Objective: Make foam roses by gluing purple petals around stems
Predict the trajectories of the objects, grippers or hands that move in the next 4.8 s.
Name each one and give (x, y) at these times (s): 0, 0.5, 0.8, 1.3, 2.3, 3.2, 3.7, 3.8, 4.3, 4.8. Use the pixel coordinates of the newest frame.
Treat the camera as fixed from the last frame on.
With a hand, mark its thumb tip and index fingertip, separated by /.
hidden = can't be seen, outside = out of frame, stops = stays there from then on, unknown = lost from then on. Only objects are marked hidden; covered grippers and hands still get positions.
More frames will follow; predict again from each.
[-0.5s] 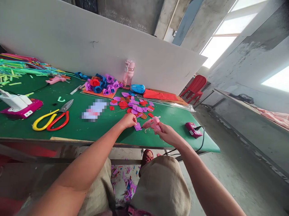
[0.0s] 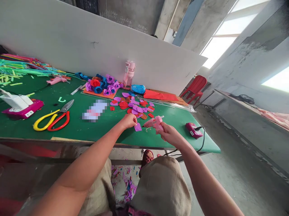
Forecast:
pink hot glue gun: (155, 123) (151, 126) (149, 125) (154, 124) (155, 125) (150, 126) (155, 124) (159, 124) (168, 123) (173, 125)
purple foam petal: (138, 127) (137, 126) (137, 126) (138, 126) (138, 127) (137, 126) (138, 127) (138, 127) (142, 121) (138, 119)
left hand: (135, 125)/(137, 125) (135, 125)/(136, 125) (136, 125)/(136, 125) (135, 125)/(137, 125) (136, 125)/(137, 125) (135, 125)/(136, 125) (135, 125)/(136, 125) (136, 125)/(136, 125) (142, 118)/(138, 117) (139, 117)/(135, 117)
right hand: (157, 130)/(158, 131) (153, 132)/(154, 134) (151, 132)/(152, 134) (156, 131)/(156, 133) (156, 131)/(157, 133) (151, 131)/(152, 134) (156, 131)/(156, 133) (160, 129)/(159, 131) (167, 125)/(167, 129) (152, 116)/(150, 119)

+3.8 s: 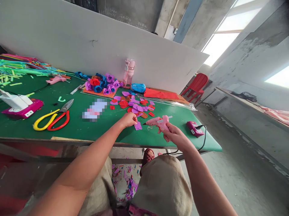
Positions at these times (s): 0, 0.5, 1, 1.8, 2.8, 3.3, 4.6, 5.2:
pink hot glue gun: (160, 123) (168, 122) (171, 124) stops
purple foam petal: (138, 126) (143, 119) (138, 118) (153, 105) (153, 105) (153, 106) (152, 106) (149, 105)
left hand: (136, 124)/(137, 124) (142, 117)/(138, 115) (139, 116)/(136, 115) (142, 105)/(141, 105) (151, 112)/(149, 113) (150, 112)/(148, 113) (151, 114)/(147, 115) (149, 112)/(144, 114)
right hand: (160, 128)/(160, 130) (167, 124)/(168, 128) (152, 114)/(150, 118) (155, 105)/(152, 108) (155, 105)/(152, 108) (155, 105)/(153, 107) (154, 105)/(152, 107) (146, 109)/(147, 104)

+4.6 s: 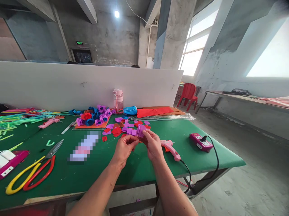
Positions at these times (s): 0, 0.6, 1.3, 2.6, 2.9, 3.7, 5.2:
purple foam petal: (141, 131) (139, 130) (136, 131) (127, 142) (133, 133) (135, 134) (133, 133)
left hand: (142, 141)/(138, 142) (140, 139)/(137, 141) (133, 135)/(134, 134) (128, 136)/(128, 137) (127, 132)/(127, 133) (134, 138)/(133, 136) (134, 137)/(134, 138)
right hand: (143, 130)/(142, 133) (135, 136)/(136, 130) (134, 137)/(137, 135) (125, 150)/(126, 146) (132, 141)/(131, 139) (133, 141)/(133, 140) (133, 139)/(134, 139)

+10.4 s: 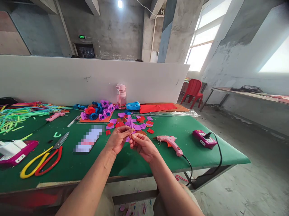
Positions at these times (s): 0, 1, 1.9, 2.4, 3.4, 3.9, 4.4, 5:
pink hot glue gun: (170, 142) (170, 142) (170, 142) (170, 142) (170, 142) (170, 143) (168, 127) (151, 135)
thin wire stem: hidden hidden hidden hidden (141, 151) (140, 154) (136, 152) (134, 148)
right hand: (133, 136)/(132, 138) (133, 135)/(131, 138) (133, 135)/(134, 134) (134, 135)/(135, 136) (165, 128)/(164, 129) (172, 144)/(175, 147) (170, 136)/(171, 133) (153, 141)/(151, 140)

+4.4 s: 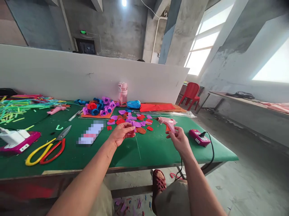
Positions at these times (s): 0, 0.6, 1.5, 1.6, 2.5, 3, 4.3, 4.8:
pink hot glue gun: (168, 123) (154, 128) (150, 129) (150, 129) (150, 129) (151, 129) (155, 128) (168, 130)
right hand: (169, 132)/(170, 130) (154, 135)/(152, 135) (151, 137)/(149, 135) (151, 137)/(149, 134) (151, 137)/(149, 134) (151, 137)/(149, 132) (155, 132)/(153, 136) (166, 134)/(165, 137)

